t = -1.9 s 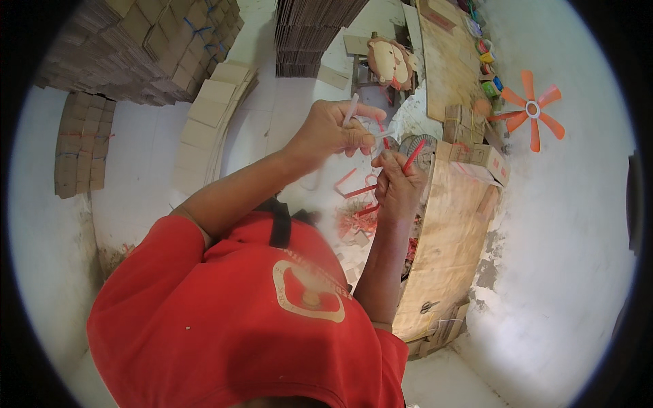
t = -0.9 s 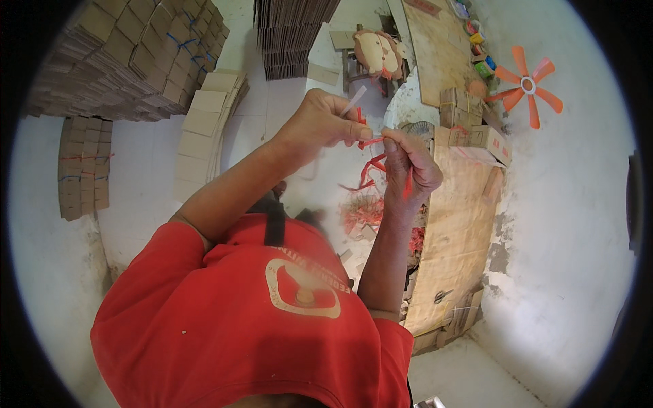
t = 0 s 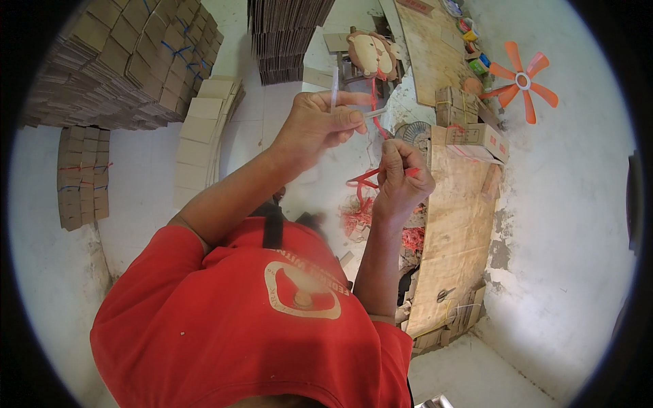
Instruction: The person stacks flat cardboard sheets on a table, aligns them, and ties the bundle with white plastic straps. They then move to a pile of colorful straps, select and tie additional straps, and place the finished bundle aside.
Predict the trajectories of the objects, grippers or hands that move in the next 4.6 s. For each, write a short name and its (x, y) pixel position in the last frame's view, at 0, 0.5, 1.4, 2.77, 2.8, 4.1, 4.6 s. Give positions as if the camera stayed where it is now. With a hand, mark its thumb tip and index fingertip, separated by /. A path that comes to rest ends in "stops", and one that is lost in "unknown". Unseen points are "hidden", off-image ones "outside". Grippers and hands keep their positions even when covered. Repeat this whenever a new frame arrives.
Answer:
long white plastic strap: (369, 114) (369, 115) (356, 109) (372, 119) (374, 119) hidden hidden
red plastic strap: (380, 126) (371, 131) (368, 143) (360, 123) (362, 123) (416, 171) (415, 144)
bent red plastic strap: (367, 178) (368, 180) (383, 186) (393, 160) (394, 158) (430, 202) (426, 169)
left hand: (363, 114)/(368, 102) (360, 114)/(367, 108) (374, 142)/(369, 148) (357, 114)/(355, 120) (358, 112)/(357, 119) (412, 180)/(412, 182) (407, 147)/(408, 148)
right hand: (386, 145)/(386, 145) (382, 145)/(385, 142) (378, 143)/(384, 132) (367, 134)/(361, 139) (369, 134)/(360, 139) (416, 179)/(426, 194) (420, 148)/(433, 162)

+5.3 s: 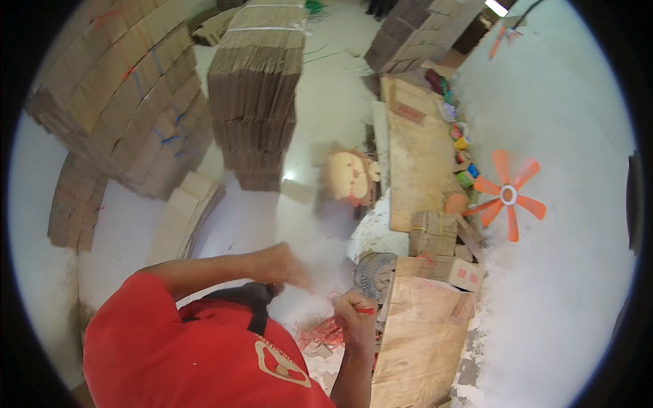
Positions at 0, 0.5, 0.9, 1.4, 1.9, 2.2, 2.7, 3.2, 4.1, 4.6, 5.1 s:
long white plastic strap: hidden (296, 335) (293, 407) (363, 374) (413, 369) (431, 373) (401, 357) (400, 361) (450, 392) (456, 407) (436, 392)
red plastic strap: hidden hidden outside outside outside outside (384, 404) outside stops
bent red plastic strap: (363, 310) (363, 376) outside outside outside outside outside outside outside outside outside
left hand: (302, 289)/(312, 283) (311, 340)/(319, 340) (306, 405)/(311, 405) (348, 342)/(343, 338) (424, 313)/(423, 309) (453, 317)/(455, 315) (420, 319)/(423, 318) (416, 325)/(423, 319) (507, 335)/(502, 335) (518, 387)/(514, 364) (467, 375)/(461, 376)
right hand: (335, 299)/(337, 312) (346, 356)/(343, 363) outside outside outside outside outside outside outside outside outside

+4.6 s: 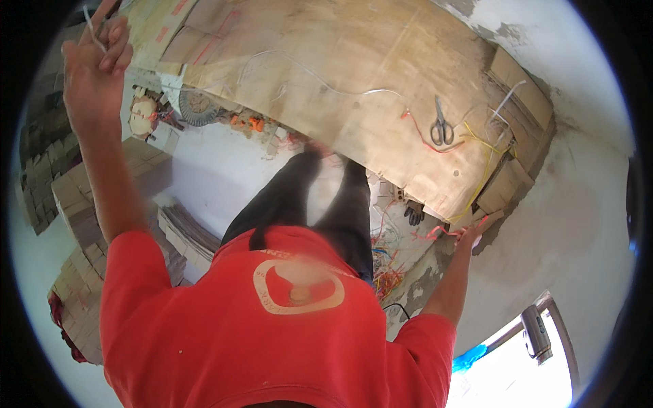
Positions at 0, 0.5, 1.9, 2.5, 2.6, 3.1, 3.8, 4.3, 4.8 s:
long white plastic strap: (316, 78) (353, 71) (343, 59) (328, 73) (319, 74) (310, 79) (316, 83) (294, 93) (204, 166)
bent red plastic strap: (449, 232) (451, 220) (455, 188) (455, 188) (455, 188) (455, 188) (455, 188) (455, 188) hidden
yellow plastic strap: (488, 158) (488, 158) (504, 151) (536, 158) (534, 163) (543, 178) (547, 175) (584, 203) (224, 242)
yellow plastic strap: (477, 140) (477, 140) (489, 155) (523, 156) (522, 161) (528, 174) (530, 156) (487, 114) (487, 114)
left hand: (63, 43)/outside (211, 56)/(230, 58) (234, 89)/(247, 93) (172, 137)/(187, 129) (166, 143)/(179, 136) (162, 162)/(172, 153) (166, 159)/(178, 151) (143, 178)/(148, 170) (177, 224)/(181, 214)
right hand: (471, 222)/(465, 226) (468, 203)/(467, 209) (515, 150)/(514, 149) (566, 165)/(565, 164) (568, 169)/(567, 168) (576, 177)/(574, 176) (580, 182)/(579, 179) (611, 197)/(611, 189) (209, 194)/(212, 197)

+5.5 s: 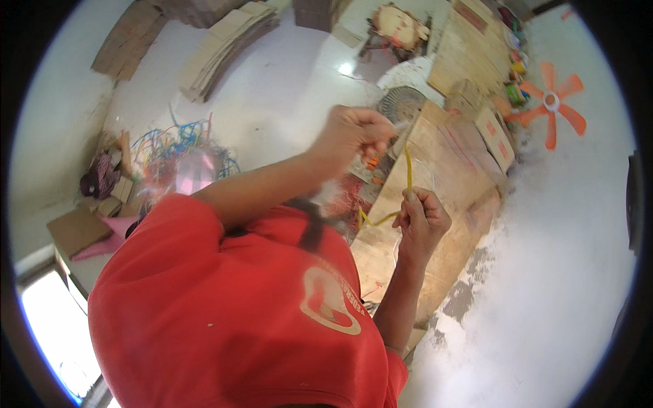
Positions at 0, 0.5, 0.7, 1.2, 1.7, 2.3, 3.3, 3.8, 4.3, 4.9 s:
long white plastic strap: (402, 126) (441, 167) (444, 171) (448, 179) (452, 180) (451, 186) (456, 192) (460, 198) (461, 197) (456, 204)
yellow plastic strap: (406, 194) (412, 189) (406, 192) (468, 191) (432, 195) (417, 216) (402, 212) (404, 210) (404, 211) (391, 237)
left hand: (390, 134)/(388, 140) (411, 161)/(414, 162) (415, 163)/(410, 167) (421, 186)/(416, 186) (419, 201)/(425, 199) (418, 198)/(413, 199) (410, 183)/(411, 193) (399, 200)/(409, 204) (403, 207)/(407, 207) (381, 182)/(376, 183)
right hand: (411, 192)/(405, 192) (415, 190)/(408, 190) (408, 196)/(403, 190) (425, 208)/(435, 198) (436, 197)/(437, 198) (439, 213)/(434, 216) (417, 202)/(412, 215) (417, 211)/(416, 229) (416, 214)/(416, 232) (409, 232)/(406, 252)

